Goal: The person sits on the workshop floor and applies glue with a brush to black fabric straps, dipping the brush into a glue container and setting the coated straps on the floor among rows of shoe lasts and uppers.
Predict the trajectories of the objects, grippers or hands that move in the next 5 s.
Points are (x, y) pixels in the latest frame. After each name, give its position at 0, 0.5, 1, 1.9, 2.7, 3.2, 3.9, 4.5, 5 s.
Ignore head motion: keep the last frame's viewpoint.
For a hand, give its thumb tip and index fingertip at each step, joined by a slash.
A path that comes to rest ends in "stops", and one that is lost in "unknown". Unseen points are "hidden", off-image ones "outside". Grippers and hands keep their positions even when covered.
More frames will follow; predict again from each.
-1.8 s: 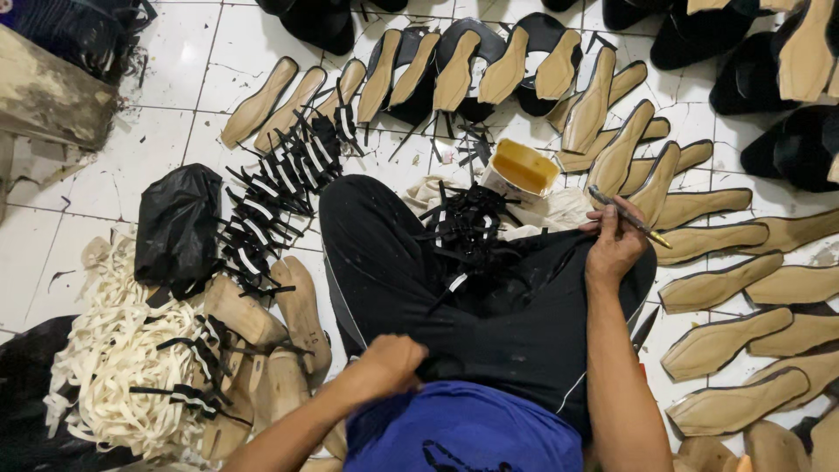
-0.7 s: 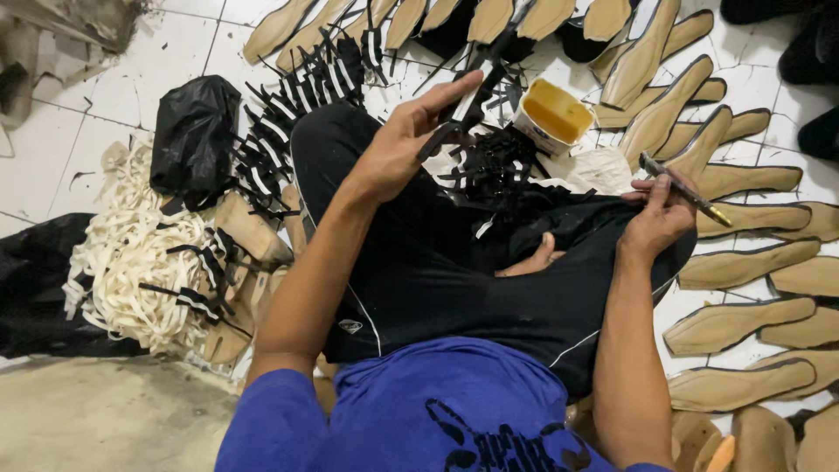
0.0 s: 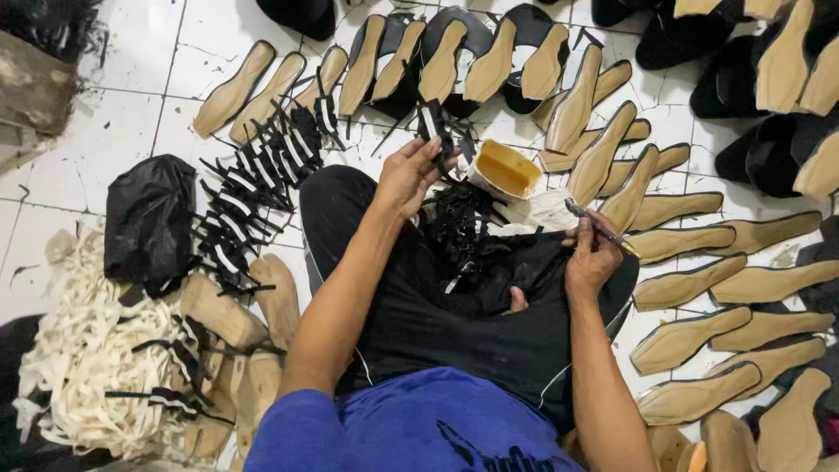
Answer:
glue brush with yellow-tipped handle: (603, 228) (570, 192) (549, 169) (547, 185) (498, 194) (583, 164) (474, 229) (517, 233) (517, 233)
black strap with white stripe: (433, 131) (445, 149) (462, 178) (421, 158) (443, 146) (441, 153) (462, 252) (469, 217) (427, 151)
left hand: (435, 141)/(439, 136) (446, 168)/(448, 169) (463, 203)/(465, 213) (430, 180)/(433, 192) (452, 172)/(449, 188) (448, 184)/(451, 191) (478, 283)/(466, 276) (471, 241)/(468, 250) (446, 179)/(450, 190)
right hand: (585, 220)/(588, 212) (548, 190)/(555, 173) (524, 172)/(536, 150) (532, 200)/(539, 190) (491, 204)/(481, 188) (544, 175)/(546, 150) (504, 249)/(458, 196) (500, 238)/(494, 194) (499, 227)/(492, 205)

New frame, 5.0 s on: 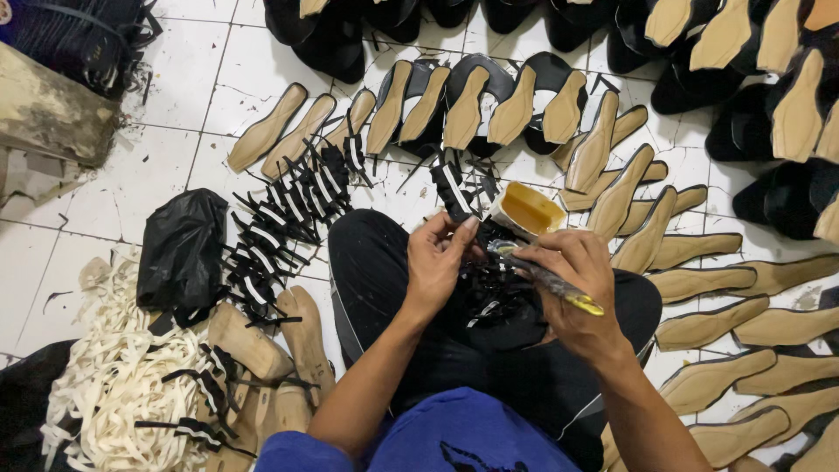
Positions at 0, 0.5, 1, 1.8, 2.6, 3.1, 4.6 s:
glue brush with yellow-tipped handle: (547, 278) (527, 282) (581, 266) (638, 276) (630, 286) (577, 268) (584, 289)
black strap with white stripe: (455, 193) (446, 193) (324, 148) (326, 181) hidden hidden hidden
black strap with white stripe: hidden hidden hidden hidden (477, 250) (523, 264) (477, 192)
left hand: (473, 221)/(476, 230) (461, 217)/(465, 227) (341, 181)/(347, 185) (302, 200)/(296, 187) (469, 255)/(467, 244) (514, 279)/(519, 273) (479, 214)/(484, 220)
right hand: (529, 271)/(523, 251) (526, 282)/(513, 260) (553, 265)/(554, 251) (599, 268)/(608, 256) (591, 275)/(599, 257) (532, 285)/(582, 232) (546, 273)/(557, 254)

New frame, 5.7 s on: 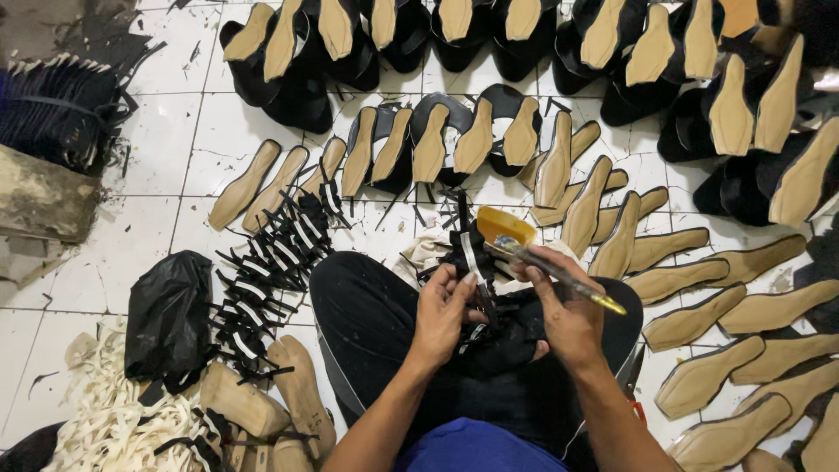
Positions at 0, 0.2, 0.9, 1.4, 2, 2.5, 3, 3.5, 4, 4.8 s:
glue brush with yellow-tipped handle: (561, 275) (546, 305) (526, 312) (542, 270) (501, 306) (526, 288) (548, 318) (534, 319) (500, 319) (556, 295)
black strap with white stripe: (469, 256) (438, 235) (420, 223) (480, 299) (476, 302) (452, 252) (431, 219) (412, 218) (424, 223) (249, 296)
left hand: (467, 272)/(470, 275) (443, 251)/(449, 253) (429, 242)/(435, 249) (471, 297)/(474, 295) (471, 302)/(472, 317) (465, 279)/(471, 282) (448, 248)/(450, 257) (430, 244)/(435, 257) (440, 250)/(441, 260) (278, 277)/(284, 288)
right hand: (528, 271)/(529, 250) (514, 293)/(520, 275) (505, 311)/(503, 292) (512, 300)/(528, 230) (504, 307)/(501, 265) (488, 309)/(529, 252) (516, 302)/(522, 284) (507, 308)/(506, 287) (499, 313)/(487, 287) (528, 296)/(527, 279)

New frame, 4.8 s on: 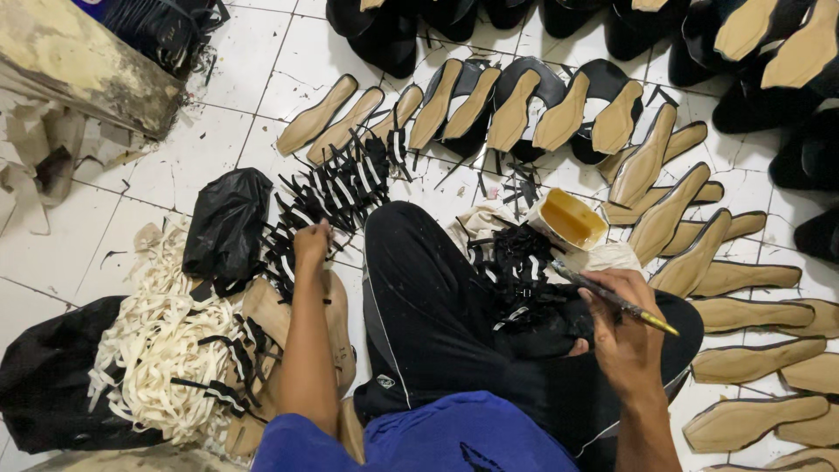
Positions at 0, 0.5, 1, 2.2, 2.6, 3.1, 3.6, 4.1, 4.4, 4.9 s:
glue brush with yellow-tipped handle: (615, 299) (636, 302) (651, 310) (570, 222) (604, 229) (593, 275) (561, 289) (604, 257) (540, 281) (607, 304)
black strap with white stripe: (299, 226) (318, 219) hidden hidden hidden hidden hidden hidden hidden hidden
black strap with white stripe: hidden hidden (501, 247) (502, 258) (491, 226) (503, 204) (492, 201) (522, 283) (513, 284) (504, 214)
left hand: (329, 215)/(332, 226) (411, 193)/(413, 177) (516, 270)/(499, 254) (487, 286)/(497, 279) (494, 259)/(493, 260) (511, 241)/(509, 242) (500, 232)/(499, 236) (517, 279)/(519, 279) (525, 319)/(505, 308) (506, 249)/(509, 257)
right hand: (583, 292)/(588, 275) (601, 289)/(610, 274) (618, 295)/(625, 284) (567, 226)/(563, 214) (592, 244)/(600, 234) (565, 277)/(562, 260) (557, 300)/(554, 281) (562, 289)/(593, 217) (553, 301)/(534, 242) (571, 280)/(585, 254)

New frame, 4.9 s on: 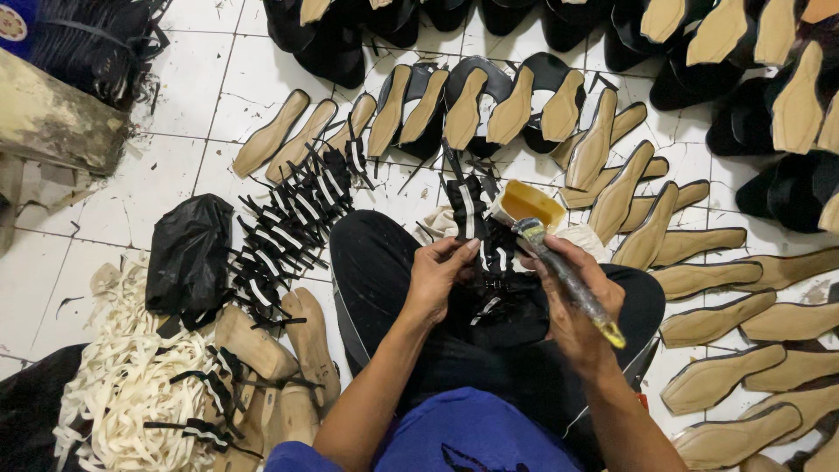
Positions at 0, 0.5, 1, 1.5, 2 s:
glue brush with yellow-tipped handle: (570, 283) (528, 298) (520, 288) (568, 272) (596, 266)
black strap with white stripe: (467, 210) (466, 199) (461, 200) (283, 218) (280, 215)
left hand: (474, 243)/(477, 251) (481, 234)/(482, 241) (474, 232)/(478, 240) (300, 236)/(306, 233) (302, 251)/(290, 236)
right hand: (535, 265)/(545, 238) (522, 290)/(509, 264) (515, 285)/(504, 257) (533, 272)/(532, 258) (562, 265)/(567, 251)

